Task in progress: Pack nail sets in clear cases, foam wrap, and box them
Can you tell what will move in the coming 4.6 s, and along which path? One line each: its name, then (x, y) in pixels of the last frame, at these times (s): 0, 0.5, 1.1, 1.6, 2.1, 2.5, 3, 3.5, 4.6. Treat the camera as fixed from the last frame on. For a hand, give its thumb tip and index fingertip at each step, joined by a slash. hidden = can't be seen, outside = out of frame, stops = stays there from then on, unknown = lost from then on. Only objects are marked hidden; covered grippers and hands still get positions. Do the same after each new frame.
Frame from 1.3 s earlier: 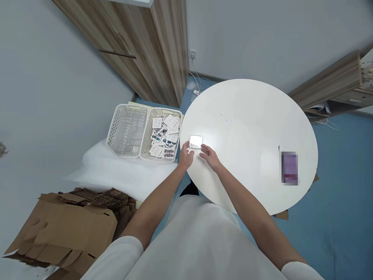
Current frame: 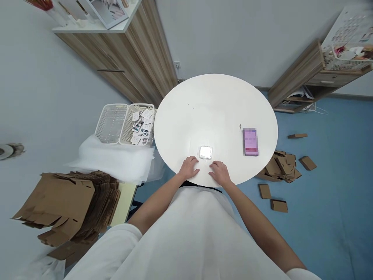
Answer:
clear plastic nail set case: (206, 152) (206, 152) (206, 152) (204, 160) (202, 163) hidden hidden hidden hidden
left hand: (198, 170)/(200, 162) (195, 170)/(197, 167) (193, 163)/(194, 163) (195, 161)/(199, 156) (197, 171)/(202, 165) (196, 170)/(198, 166) (196, 161)/(198, 159) (192, 157)/(191, 157) (194, 171)/(198, 166)
right hand: (211, 171)/(210, 167) (211, 171)/(209, 172) (214, 169)/(213, 171) (214, 167)/(209, 163) (207, 172)/(207, 167) (205, 172)/(204, 169) (208, 161)/(208, 158) (213, 159)/(213, 157) (203, 173)/(204, 168)

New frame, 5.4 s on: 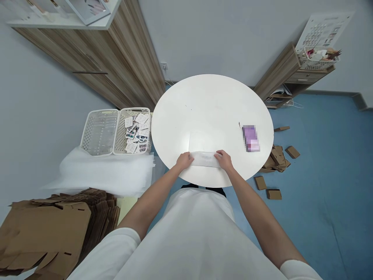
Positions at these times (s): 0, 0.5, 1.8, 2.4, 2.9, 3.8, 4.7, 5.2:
white foam wrap sheet: (205, 153) (206, 153) (201, 151) (197, 152) (199, 153) (201, 151) (202, 158) (202, 155)
left hand: (193, 159)/(190, 161) (203, 167)/(207, 158) (202, 173)/(202, 162) (192, 163)/(183, 160) (196, 163)/(194, 165) (202, 167)/(203, 159) (199, 168)/(199, 165) (198, 159)/(196, 159)
right hand: (216, 155)/(216, 153) (221, 165)/(228, 162) (207, 163)/(207, 153) (205, 167)/(203, 158) (204, 168)/(202, 159) (206, 162)/(204, 158) (205, 167)/(203, 166) (205, 156)/(207, 156)

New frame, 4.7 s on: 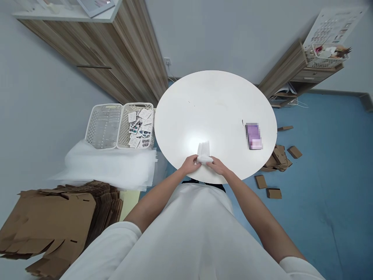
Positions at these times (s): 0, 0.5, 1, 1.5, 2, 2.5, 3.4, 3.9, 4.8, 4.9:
white foam wrap sheet: (204, 154) (204, 152) (204, 152) (203, 151) (203, 151) (186, 143) (164, 128) stops
brown cardboard mailer box: (51, 226) (51, 226) (51, 226) (51, 226) (51, 226) (51, 226) (51, 226) (51, 226) (57, 219) (58, 217)
left hand: (201, 164)/(201, 161) (200, 155)/(199, 155) (200, 155)/(195, 151) (201, 160)/(200, 152) (196, 157)/(193, 152) (180, 150)/(179, 145) (167, 140)/(159, 131) (169, 157)/(162, 149) (92, 227)/(88, 224) (86, 230)/(90, 227)
right hand: (207, 163)/(205, 162) (207, 153)/(209, 153) (209, 154)/(214, 150) (208, 162)/(206, 155) (211, 161)/(211, 152) (191, 151)/(192, 142) (166, 135)/(170, 127) (173, 149)/(175, 140) (93, 202)/(92, 188) (85, 203)/(86, 188)

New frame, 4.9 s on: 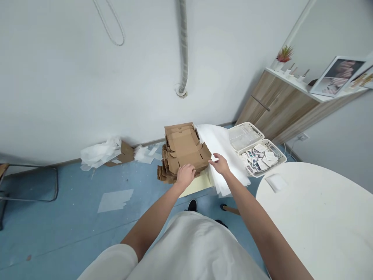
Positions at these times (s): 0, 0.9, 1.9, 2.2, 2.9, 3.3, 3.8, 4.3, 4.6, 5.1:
brown cardboard mailer box: (186, 147) (212, 160) (317, 261) (319, 257) (318, 255) (313, 251) (315, 251) (317, 250) (306, 242) (300, 238)
left hand: (194, 172)/(195, 172) (193, 163)/(185, 154) (297, 236)/(299, 231) (297, 234)/(297, 227) (283, 251)/(296, 256) (288, 251)/(305, 253) (293, 257)/(320, 247) (289, 254)/(306, 233) (275, 228)/(276, 209) (288, 234)/(284, 223)
right hand: (210, 161)/(213, 155) (239, 165)/(238, 159) outside outside outside (352, 279)/(344, 266) outside/(344, 270) (305, 277)/(329, 263) (301, 271)/(321, 256) (291, 263)/(312, 249)

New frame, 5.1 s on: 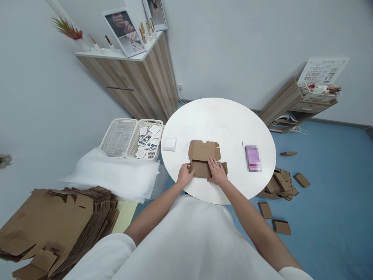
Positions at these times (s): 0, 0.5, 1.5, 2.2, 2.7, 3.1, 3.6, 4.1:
brown cardboard mailer box: (204, 159) (204, 160) (206, 159) (208, 159) (209, 158) (210, 159) (217, 152) (218, 151)
left hand: (193, 170)/(190, 164) (191, 171)/(190, 170) (200, 181)/(196, 158) (205, 182)/(200, 158) (198, 174)/(197, 167) (198, 176)/(196, 168) (205, 170)/(204, 162) (203, 171)/(199, 166)
right hand: (208, 179)/(208, 161) (208, 181)/(207, 160) (224, 172)/(233, 164) (219, 170)/(221, 168) (221, 172)/(222, 170) (222, 174)/(224, 172) (230, 169)/(229, 167) (228, 174)/(233, 167)

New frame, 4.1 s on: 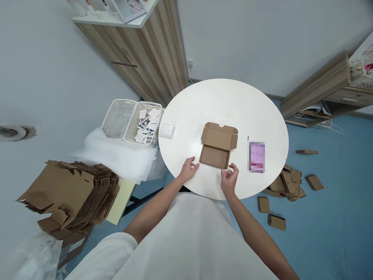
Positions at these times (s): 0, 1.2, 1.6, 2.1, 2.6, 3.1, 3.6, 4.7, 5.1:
white foam wrap sheet: (167, 130) (167, 134) (177, 141) (215, 153) (214, 156) (214, 155) (214, 155) hidden hidden
brown cardboard mailer box: (217, 145) (217, 145) (217, 145) (217, 145) (217, 145) (217, 146) (217, 145) (212, 157) (214, 159)
left hand: (197, 164)/(194, 157) (164, 137)/(165, 134) (174, 145)/(174, 141) (208, 157)/(210, 150) (207, 160)/(209, 153) (199, 133)/(204, 138) (195, 135)/(206, 140) (198, 158)/(198, 153) (203, 166)/(202, 156)
right hand: (223, 171)/(230, 164) (172, 137)/(175, 133) (183, 146)/(187, 142) (220, 161)/(222, 156) (220, 162)/(218, 158) (242, 143)/(232, 143) (243, 145)/(231, 142) (226, 166)/(228, 160) (226, 169)/(229, 157)

